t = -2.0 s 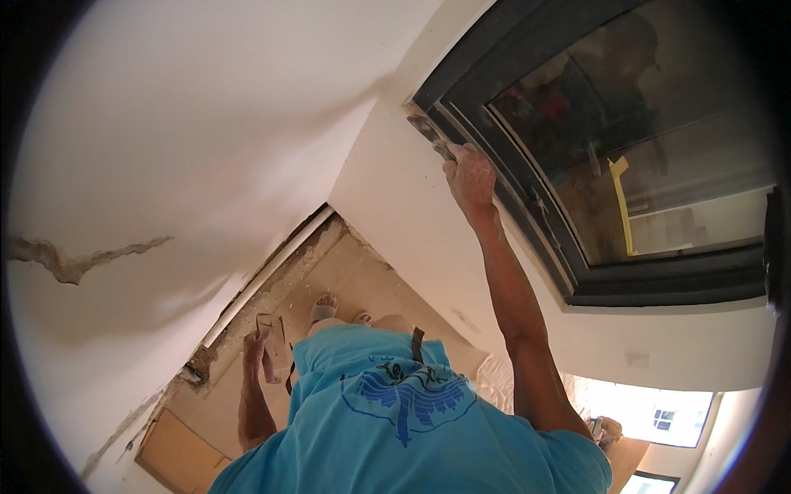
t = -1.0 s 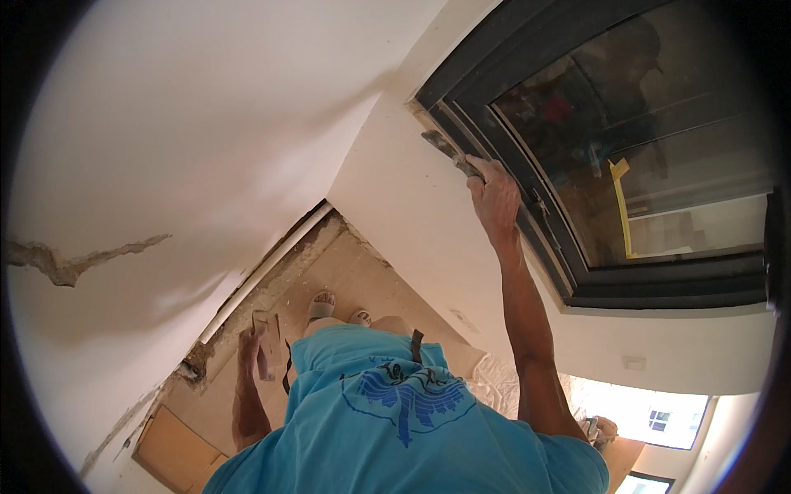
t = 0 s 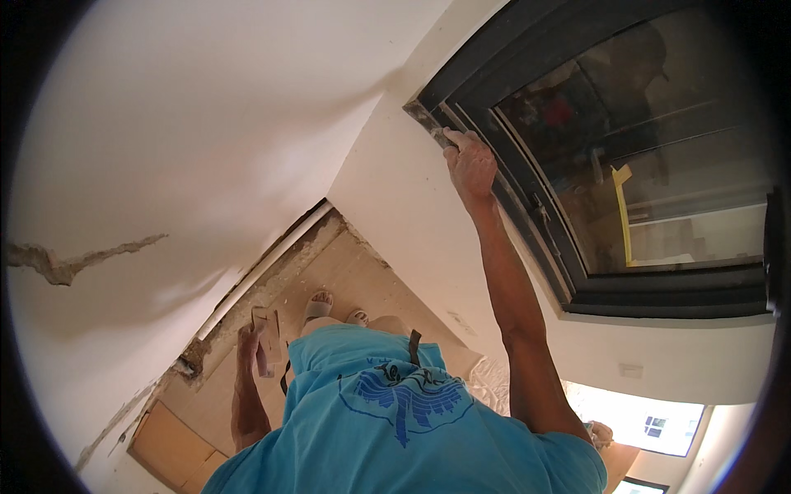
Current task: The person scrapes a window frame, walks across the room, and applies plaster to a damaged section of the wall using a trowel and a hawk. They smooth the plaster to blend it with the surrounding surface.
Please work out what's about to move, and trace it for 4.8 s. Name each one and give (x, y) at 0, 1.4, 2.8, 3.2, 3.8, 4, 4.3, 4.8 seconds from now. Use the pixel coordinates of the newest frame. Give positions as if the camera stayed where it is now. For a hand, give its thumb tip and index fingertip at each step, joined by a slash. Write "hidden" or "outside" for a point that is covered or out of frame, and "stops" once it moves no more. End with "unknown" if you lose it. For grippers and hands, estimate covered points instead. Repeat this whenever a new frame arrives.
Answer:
putty knife with green handle: (435, 131) (435, 133) (438, 357) (453, 333) (464, 317) (468, 308) (489, 270) (498, 251)
sanding block with sandpaper: (266, 340) (268, 347) (267, 328) (270, 319) (305, 367) (310, 370) (310, 356) (304, 353)
left hand: (264, 325)/(264, 325) (265, 330)/(264, 331) (268, 312)/(268, 312) (274, 306)/(275, 304) (303, 350)/(301, 350) (307, 353)/(305, 352) (308, 339)/(306, 338) (301, 337)/(299, 336)
right hand: (453, 148)/(451, 131) (450, 147)/(449, 138) (437, 357)/(435, 367) (460, 347)/(452, 347) (476, 330)/(470, 332) (478, 323)/(469, 308) (498, 299)/(501, 262) (508, 277)/(507, 242)

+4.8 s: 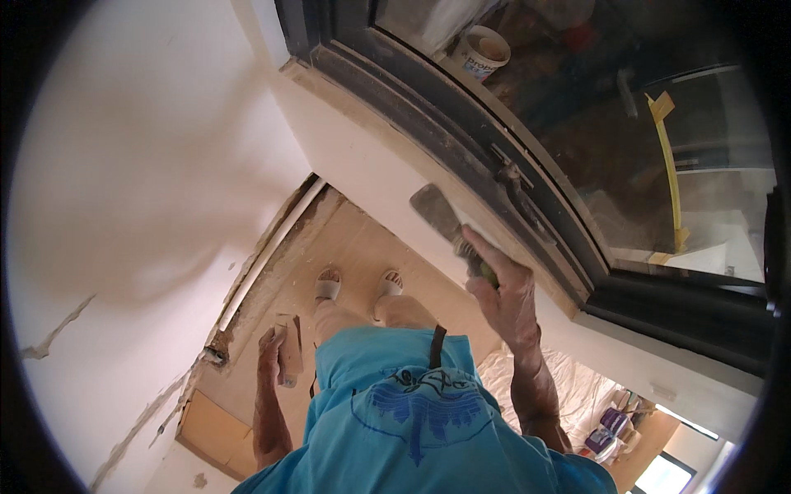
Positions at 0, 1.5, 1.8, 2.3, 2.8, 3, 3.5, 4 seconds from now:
putty knife with green handle: (459, 240) (495, 264) (534, 223) (550, 228) (540, 210) (509, 188) (534, 194) (467, 197)
sanding block with sandpaper: (288, 347) (305, 361) (297, 356) (286, 348) (282, 342) stops
left hand: (282, 332)/(284, 330) (298, 347)/(301, 348) (288, 341)/(293, 341) (279, 332)/(285, 332) (276, 325)/(280, 326) (273, 324)/(277, 324) stops
right hand: (477, 277)/(470, 227) (510, 305)/(503, 258) (554, 283)/(550, 223) (563, 287)/(561, 229) (561, 268)/(553, 213) (541, 250)/(527, 189) (562, 254)/(549, 198) (513, 250)/(494, 188)

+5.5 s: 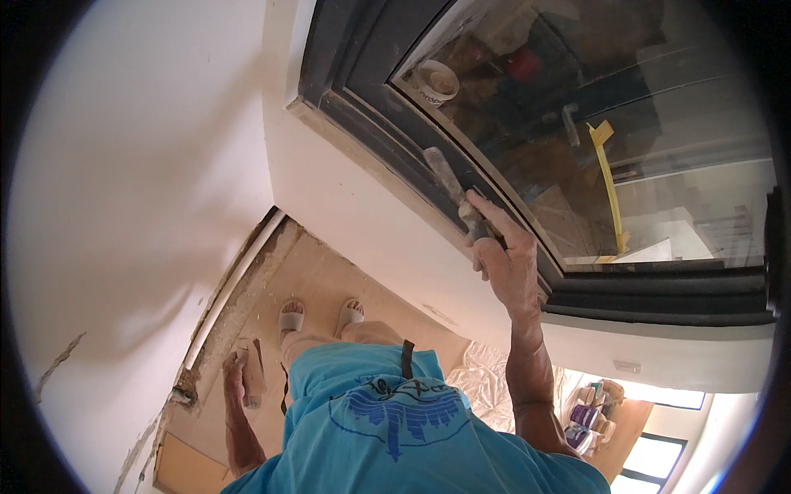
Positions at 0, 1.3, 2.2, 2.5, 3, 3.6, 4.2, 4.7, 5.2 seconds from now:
putty knife with green handle: (463, 204) (446, 173) (375, 238) (394, 280) (445, 357) (417, 399) (409, 425) (401, 433) (392, 431)
sanding block with sandpaper: (251, 370) (249, 368) (247, 367) (244, 356) (243, 348) (235, 326) (245, 301) (254, 302) (286, 324)
left hand: (244, 353)/(246, 351) (242, 350)/(244, 348) (239, 350)/(241, 347) (235, 342)/(238, 338) (234, 332)/(237, 328) (230, 304)/(242, 308) (231, 268)/(261, 274) (252, 277)/(270, 283) (289, 309)/(299, 301)
right hand: (484, 245)/(471, 202) (469, 217)/(457, 171) (402, 267)/(387, 229) (409, 304)/(406, 284) (436, 365)/(437, 361) (414, 406)/(418, 406) (401, 426)/(403, 430) (389, 434)/(389, 438) (381, 435)/(381, 434)

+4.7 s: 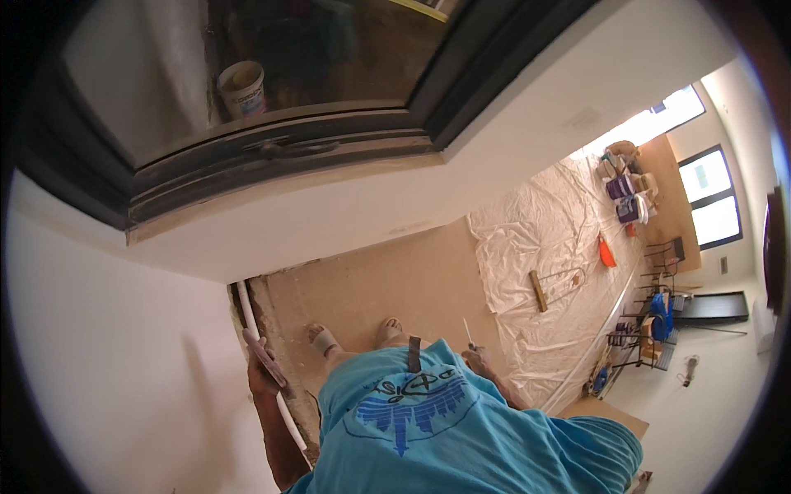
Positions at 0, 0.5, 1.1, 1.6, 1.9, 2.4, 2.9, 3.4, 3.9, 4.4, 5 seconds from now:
putty knife with green handle: (471, 342) (467, 347) (412, 280) (397, 306) (402, 311) (387, 287) (424, 289) (438, 293) (467, 303) (454, 270) hidden
sanding block with sandpaper: (267, 362) (294, 354) (374, 315) (373, 313) (380, 307) (379, 288) (428, 291) (452, 300) (484, 311) (518, 380) (521, 398)
left hand: (247, 349)/(263, 339) (282, 343)/(288, 330) (374, 305)/(370, 286) (375, 300)/(380, 290) (382, 290)/(391, 279) (374, 273)/(383, 266) (425, 281)/(433, 286) (451, 297)/(453, 291) (482, 310)/(481, 305) (464, 266)/(462, 258) (472, 274)/(471, 274)
right hand: (462, 353)/(466, 355) (461, 357)/(462, 355) (421, 304)/(418, 285) (393, 318)/(400, 284) (396, 324)/(402, 292) (381, 314)/(396, 282) (411, 324)/(440, 292) (441, 330)/(460, 305) (467, 335)/(489, 313) (520, 386)/(515, 371) (525, 401)/(519, 388)

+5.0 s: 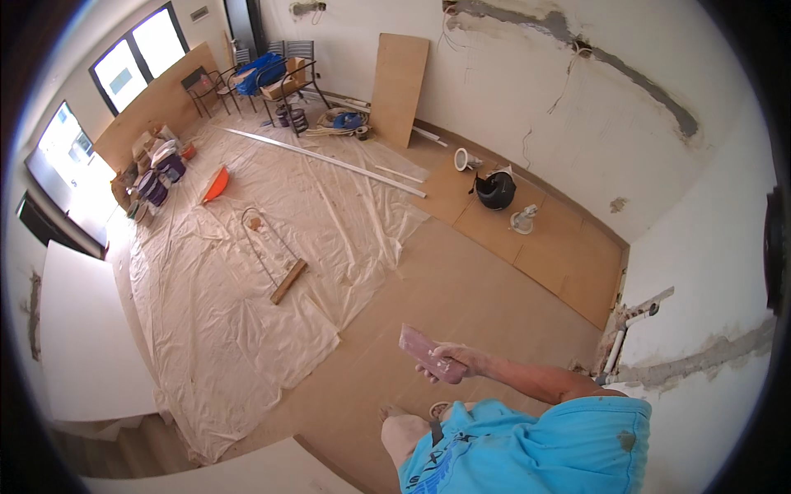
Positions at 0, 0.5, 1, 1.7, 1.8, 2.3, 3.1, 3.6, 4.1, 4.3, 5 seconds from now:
putty knife with green handle: hidden hidden (282, 394) (306, 350) (294, 326) (337, 179) (284, 259) (302, 300) (306, 256) (251, 235) (235, 199)
sanding block with sandpaper: (431, 353) (474, 363) (487, 367) (419, 191) (395, 180) (376, 180) (407, 170) (420, 166) (362, 134) (360, 143) (331, 132)
left hand: (333, 470)/(333, 465) (299, 446)/(304, 443) (303, 390)/(304, 387) (315, 339)/(317, 346) (303, 313)/(305, 320) (349, 172)/(358, 181) (296, 255)/(295, 261) (310, 297)/(310, 299) (308, 252)/(308, 254) (256, 232)/(258, 234) (240, 197)/(240, 198)
right hand: (435, 355)/(419, 354) (469, 374)/(475, 359) (476, 363)/(486, 369) (427, 212)/(424, 178) (406, 201)/(402, 166) (382, 201)/(381, 165) (460, 287)/(471, 281) (419, 172)/(418, 165) (363, 138)/(360, 132) (355, 147)/(358, 144) (323, 135)/(328, 136)

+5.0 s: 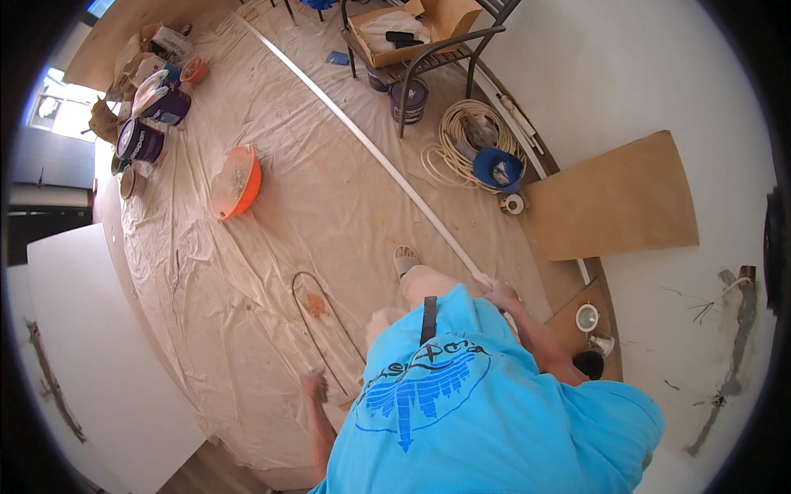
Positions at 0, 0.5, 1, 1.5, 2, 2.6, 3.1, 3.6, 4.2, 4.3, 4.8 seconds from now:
putty knife with green handle: (315, 377) (306, 339) (224, 196) (268, 156) (279, 147) (258, 112) (326, 73) (414, 96) (420, 73) (425, 62) (443, 63)
sanding block with sandpaper: (492, 289) (476, 226) (451, 247) (441, 243) (452, 240) (416, 241) (436, 215) (451, 104) (434, 84) (438, 73) (450, 76)
left hand: (321, 368)/(321, 371) (318, 339)/(319, 344) (236, 194)/(233, 206) (277, 162)/(271, 166) (290, 152)/(283, 161) (267, 117)/(262, 124) (339, 79)/(345, 87) (433, 95)/(436, 104) (426, 81)/(430, 81) (431, 69)/(434, 70) (452, 69)/(448, 65)
right hand: (480, 301)/(483, 280) (472, 242)/(478, 218) (445, 257)/(458, 241) (430, 247)/(450, 238) (440, 241)/(462, 237) (404, 240)/(431, 238) (425, 217)/(457, 212) (438, 124)/(474, 102) (430, 130)/(458, 120) (424, 164)/(441, 157) (412, 190)/(422, 183)

